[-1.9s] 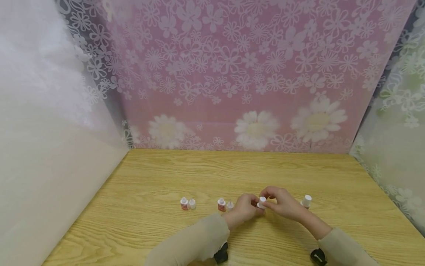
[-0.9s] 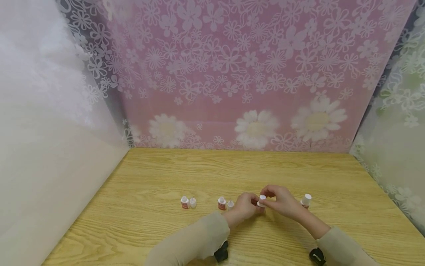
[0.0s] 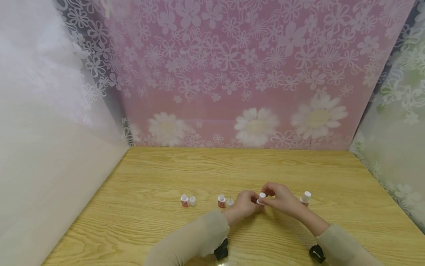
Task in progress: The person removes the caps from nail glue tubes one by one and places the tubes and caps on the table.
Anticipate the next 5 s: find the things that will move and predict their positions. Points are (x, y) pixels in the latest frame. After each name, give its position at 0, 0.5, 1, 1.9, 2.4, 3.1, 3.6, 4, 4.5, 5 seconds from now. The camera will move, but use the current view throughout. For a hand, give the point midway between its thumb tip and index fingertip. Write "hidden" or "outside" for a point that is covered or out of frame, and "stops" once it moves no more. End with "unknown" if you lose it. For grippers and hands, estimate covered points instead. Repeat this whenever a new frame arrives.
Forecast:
white nail glue brush cap: (262, 197) (262, 196) (263, 194) (267, 188) (267, 188) (268, 188) (269, 186) (275, 180) (279, 179) (279, 181)
right hand: (263, 197) (264, 196) (265, 194) (268, 187) (269, 187) (269, 187) (271, 185) (279, 176) (284, 178) (286, 184)

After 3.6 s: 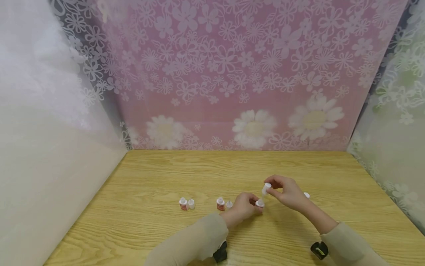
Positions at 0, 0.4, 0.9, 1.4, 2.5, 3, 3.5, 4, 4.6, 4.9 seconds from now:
white nail glue brush cap: (266, 188) (273, 181) (276, 180) (276, 182) (277, 193) (275, 202) (275, 207) stops
left hand: (266, 207) (267, 207) (267, 208) (269, 202) (259, 181) (250, 188) (249, 191) (252, 192) (261, 185) (269, 181)
right hand: (268, 186) (276, 177) (282, 180) (283, 185) (278, 193) (278, 204) (277, 210) (277, 210) (291, 194) (302, 189)

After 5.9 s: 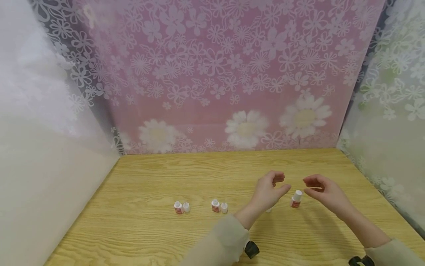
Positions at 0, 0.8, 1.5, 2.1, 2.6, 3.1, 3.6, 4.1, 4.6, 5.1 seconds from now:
left hand: (292, 179) (304, 186) (304, 194) (299, 199) (299, 202) stops
right hand: (307, 184) (309, 184) (307, 187) (299, 191) (297, 195) (296, 197) stops

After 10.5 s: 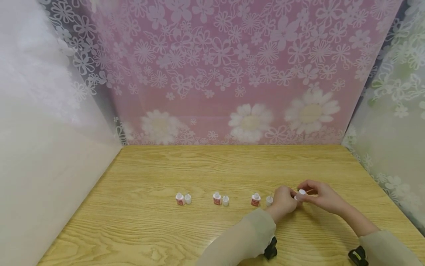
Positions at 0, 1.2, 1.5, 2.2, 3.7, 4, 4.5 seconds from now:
white nail glue brush cap: (301, 193) (301, 193) (301, 193) (302, 192) (308, 184) stops
right hand: (301, 193) (300, 193) (300, 192) (302, 192) (309, 183) stops

